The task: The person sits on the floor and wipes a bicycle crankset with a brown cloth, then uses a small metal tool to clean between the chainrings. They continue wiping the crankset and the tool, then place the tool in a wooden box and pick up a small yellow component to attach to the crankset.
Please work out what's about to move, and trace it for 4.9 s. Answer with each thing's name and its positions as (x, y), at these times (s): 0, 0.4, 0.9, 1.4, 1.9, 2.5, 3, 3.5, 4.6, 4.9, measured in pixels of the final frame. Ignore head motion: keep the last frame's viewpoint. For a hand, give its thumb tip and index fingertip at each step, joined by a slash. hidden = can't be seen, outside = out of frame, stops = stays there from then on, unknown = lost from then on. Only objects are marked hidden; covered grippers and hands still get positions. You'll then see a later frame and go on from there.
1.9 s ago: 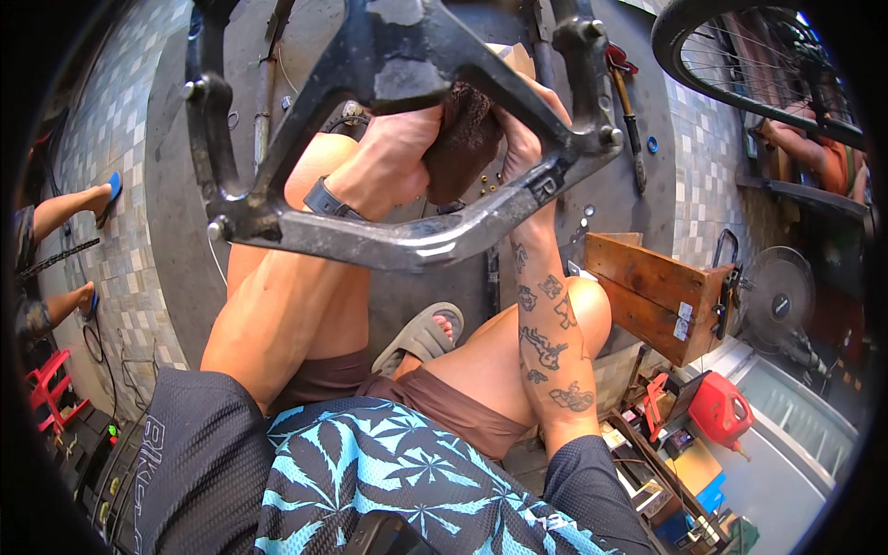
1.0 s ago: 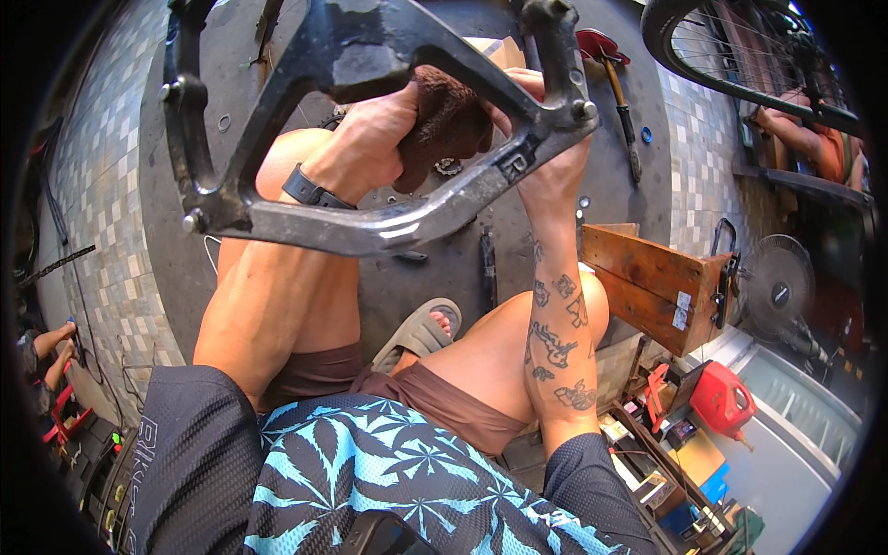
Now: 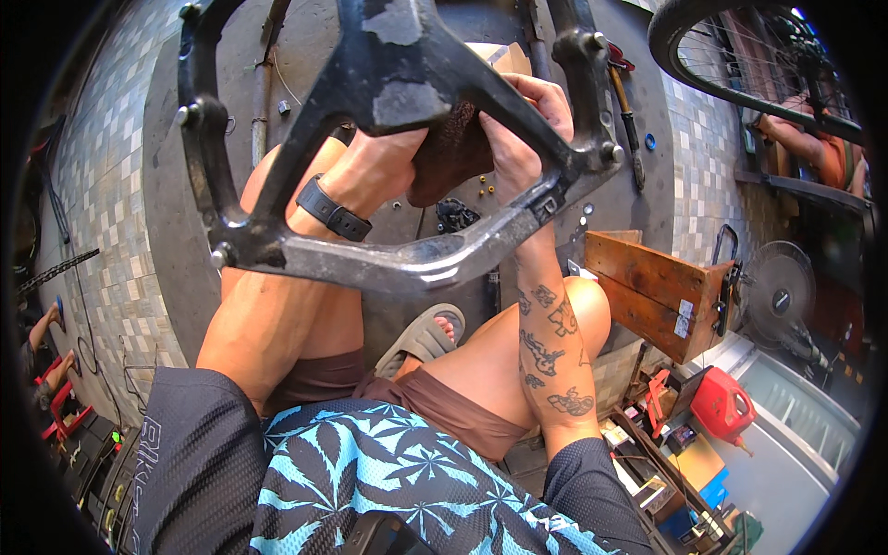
brown cloth: (451, 150) (469, 127) (468, 142) (466, 142) (454, 161) (468, 129) (460, 146) (361, 71) (301, 115) (250, 109)
left hand: (446, 109)/(443, 87) (448, 115)/(448, 87) (463, 121)/(466, 100) (462, 127)/(465, 112) (452, 108)/(460, 102) (466, 112)/(468, 106) (449, 80)/(451, 87) (345, 51)/(367, 40) (281, 69)/(302, 63) (238, 81)/(257, 73)
right hand: (490, 94)/(494, 84) (500, 103)/(497, 91) (511, 117)/(503, 105) (508, 105)/(505, 98) (502, 111)/(506, 100) (504, 113)/(505, 95) (512, 112)/(513, 106) (491, 189)/(494, 182) (319, 74)/(319, 53) (329, 213)/(341, 207)

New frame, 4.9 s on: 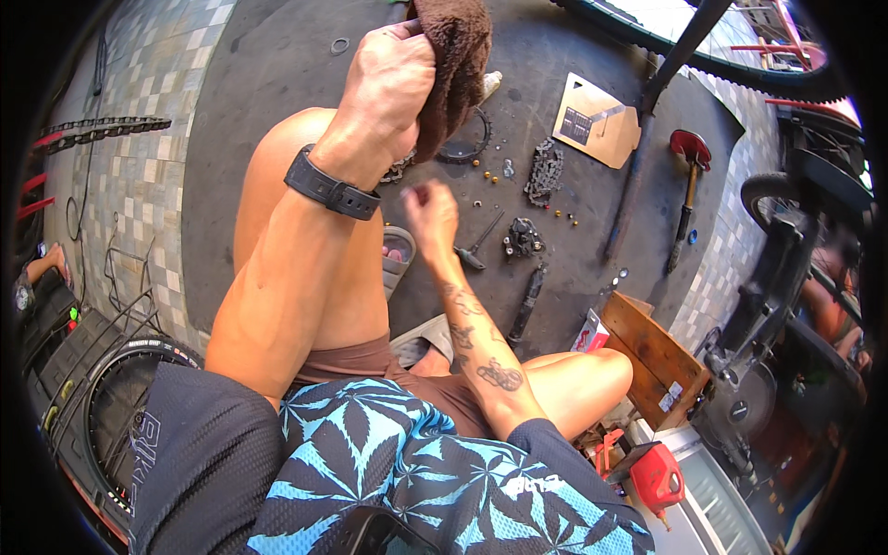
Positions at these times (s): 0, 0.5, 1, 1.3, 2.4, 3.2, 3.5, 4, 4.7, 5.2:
brown cloth: (452, 62) (510, 86) (511, 87) (533, 77) (566, 118) (575, 168) (580, 150) (575, 175) (583, 174) (588, 174)
black T-handle hex key: (477, 246) (477, 246) (477, 246) (485, 235) (639, 174) (625, 234) (662, 207) (658, 212) (661, 225) (662, 229)
left hand: (461, 28)/(479, 33) (512, 37)/(527, 36) (504, 31)/(531, 43) (531, 41)/(547, 38) (595, 94)/(597, 100) (614, 156)/(604, 156) (616, 130)/(609, 139) (618, 148)/(608, 162) (622, 152)/(619, 160) (625, 163)/(622, 163)
right hand: (417, 184)/(428, 183) (411, 195)/(412, 196) (536, 207)/(545, 211) (476, 236)/(499, 231) (629, 197)/(632, 166) (630, 218)/(616, 210) (708, 230)/(688, 205) (675, 229)/(664, 205) (666, 250)/(688, 229) (662, 252)/(685, 234)

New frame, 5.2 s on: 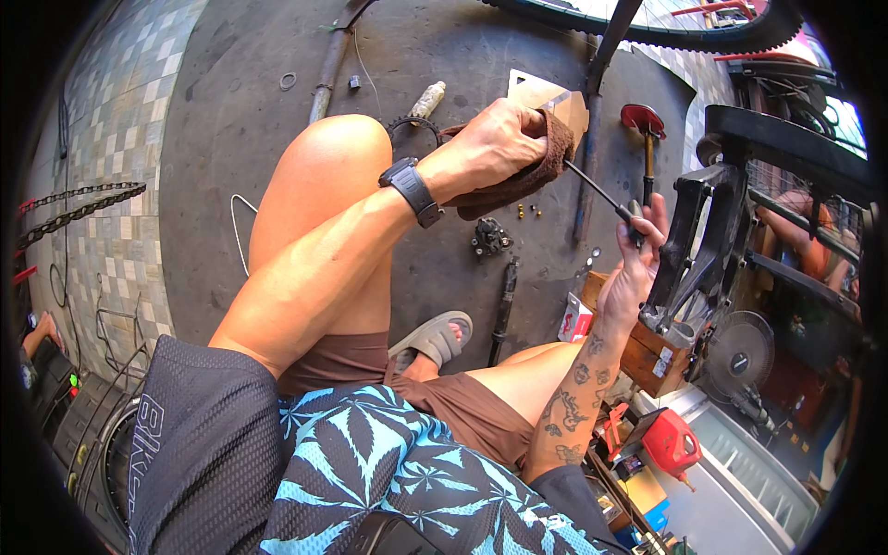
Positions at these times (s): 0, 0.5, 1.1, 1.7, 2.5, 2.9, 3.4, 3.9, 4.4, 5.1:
brown cloth: (534, 166) (536, 176) (539, 184) (531, 166) (543, 165) (528, 162) (501, 175) (467, 80) (461, 92) (512, 146)
black T-handle hex key: (613, 205) (613, 212) (561, 239) (568, 227) (542, 238) (580, 223) (554, 216) (474, 197) (489, 183) (566, 176)
small red bolt: hidden hidden hidden (577, 175) (554, 189) (547, 182) (539, 174) hidden hidden hidden
left hand: (567, 150)/(565, 150) (563, 156)/(565, 162) (551, 173)/(556, 166) (567, 151)/(558, 159) (563, 164)/(558, 160) (563, 143)/(549, 159) (546, 112)/(529, 160) (427, 14)/(466, 20) (460, 47)/(475, 57) (528, 109)/(534, 115)
right hand: (622, 226)/(641, 205) (636, 238)/(644, 220) (564, 226)/(562, 226) (562, 212)/(572, 216) (554, 199)/(535, 194) (566, 186)/(561, 180) (543, 170)/(542, 166) (473, 200)/(477, 189) (492, 154)/(499, 151) (542, 123)/(551, 117)

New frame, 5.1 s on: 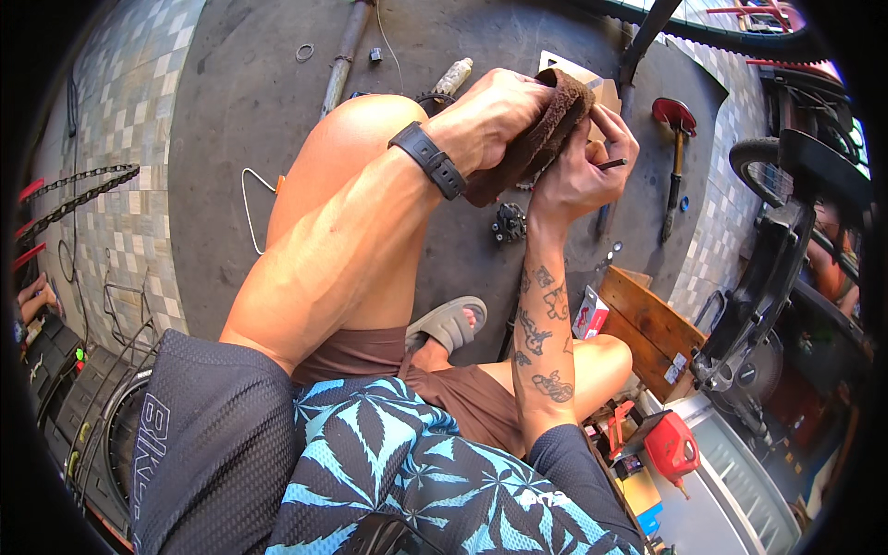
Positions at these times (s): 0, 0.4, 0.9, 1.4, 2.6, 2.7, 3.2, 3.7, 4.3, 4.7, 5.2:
brown cloth: (544, 132) (558, 114) (563, 131) (564, 130) (577, 144) (576, 147) (583, 158) (584, 155) (583, 166) (583, 164) (590, 171)
black T-handle hex key: (599, 169) (617, 189) (633, 148) (621, 146) (662, 167) (662, 170) (685, 163) (684, 174) (683, 186) (676, 193) (642, 199)
small gold bolt: (588, 117) (601, 117) (618, 117) (609, 124) hidden hidden hidden hidden hidden hidden (631, 182)
left hand: (564, 94)/(570, 101) (574, 91)/(575, 93) (591, 90)/(596, 93) (587, 96)/(595, 95) (605, 104)/(609, 114) (603, 108)/(606, 118) (607, 120)/(611, 128) (603, 120)/(612, 131) (606, 134)/(613, 139) (606, 130)/(611, 135) (604, 138)/(614, 144)
right hand: (578, 111)/(588, 105) (618, 154)/(613, 141) (627, 148)/(625, 120) (629, 159)/(622, 139) (693, 186)/(711, 159) (693, 197)/(709, 172) (726, 207)/(736, 175) (746, 226)/(750, 183) (744, 225)/(748, 188) (737, 211)/(740, 174) (637, 204)/(636, 184)

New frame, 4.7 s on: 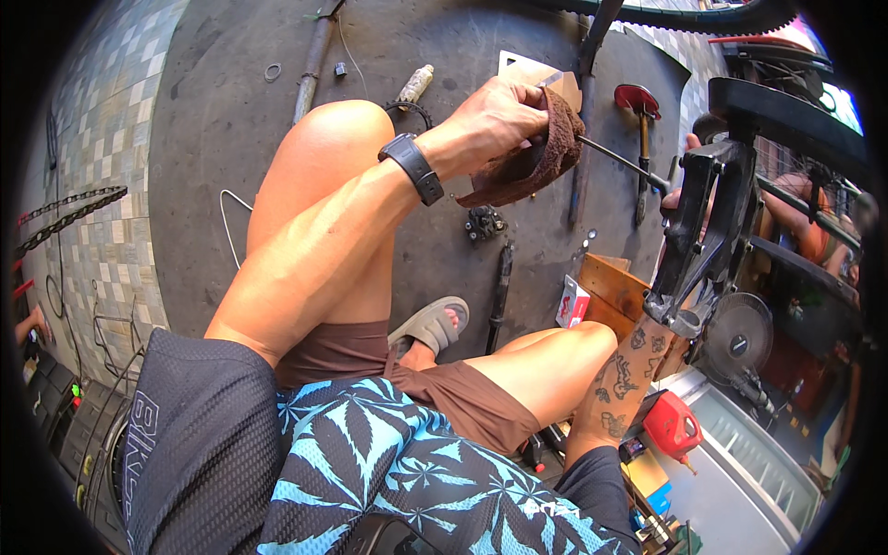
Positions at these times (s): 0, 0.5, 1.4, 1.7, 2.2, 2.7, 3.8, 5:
brown cloth: (544, 153) (551, 159) (535, 156) (525, 163) (497, 67) (453, 46) (514, 102) (542, 96)
black T-handle hex key: (638, 171) (606, 181) (583, 199) (581, 183) (498, 179) (463, 162) (596, 112) (604, 126)
small gold bolt: hidden hidden hidden hidden hidden hidden (556, 63) (578, 107)
left hand: (562, 118)/(568, 123) (561, 125)/(572, 130) (559, 113)/(566, 125) (551, 124)/(563, 132) (486, 19)/(512, 28) outside (527, 51)/(539, 59) (564, 90)/(568, 84)
right hand: (701, 180)/(701, 145) (602, 186)/(598, 167) (583, 180)/(576, 170) (576, 136)/(580, 132) (488, 171)/(493, 170) (453, 172)/(463, 165) (554, 72)/(570, 65) (596, 108)/(590, 103)

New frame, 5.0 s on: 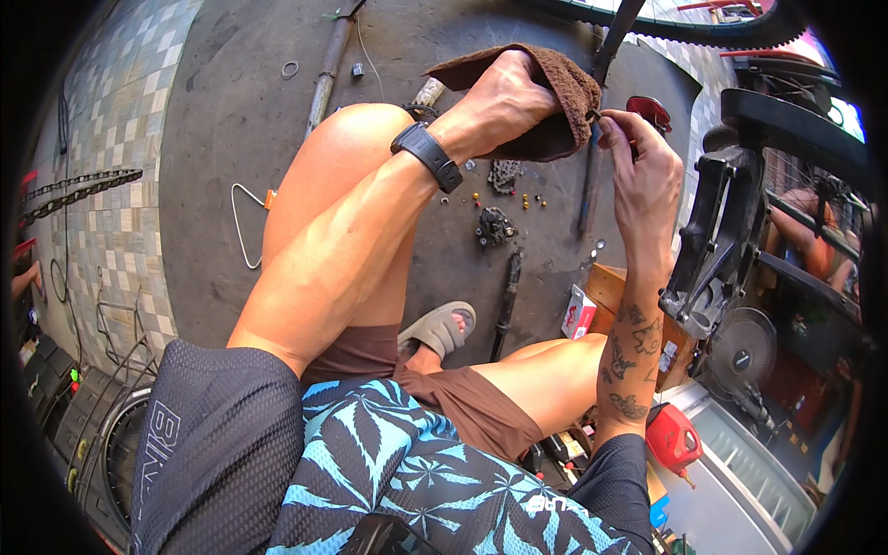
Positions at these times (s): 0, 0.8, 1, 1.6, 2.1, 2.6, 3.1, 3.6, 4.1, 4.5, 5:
brown cloth: (558, 104) (556, 113) (556, 118) (555, 128) (553, 132) (564, 165) (565, 142) (549, 142) (549, 128) (502, 58) (458, 41)
black T-handle hex key: (617, 136) (635, 146) (637, 162) (645, 171) (638, 172) (617, 179) (612, 173) (621, 193) (613, 169) (499, 204) hidden
small gold bolt: (592, 117) (587, 106) hidden hidden hidden hidden (600, 156) (591, 138) (582, 120) hidden hidden
left hand: (580, 99)/(583, 93) (574, 95)/(575, 94) (573, 100)/(576, 99) (575, 110)/(580, 108) (575, 95)/(586, 102) (592, 126)/(602, 142) (584, 128)/(591, 129) (582, 121)/(576, 118) (567, 98)/(569, 121) outside/(514, 11) outside
right hand: (610, 118)/(604, 113) (682, 172)/(682, 155) (675, 176)/(677, 158) (718, 209)/(714, 166) (648, 201)/(650, 175) (616, 178)/(616, 156) (610, 165)/(612, 143) (608, 162)/(609, 159) (586, 129)/(594, 120) (495, 197)/(497, 192) (445, 170)/(453, 159)

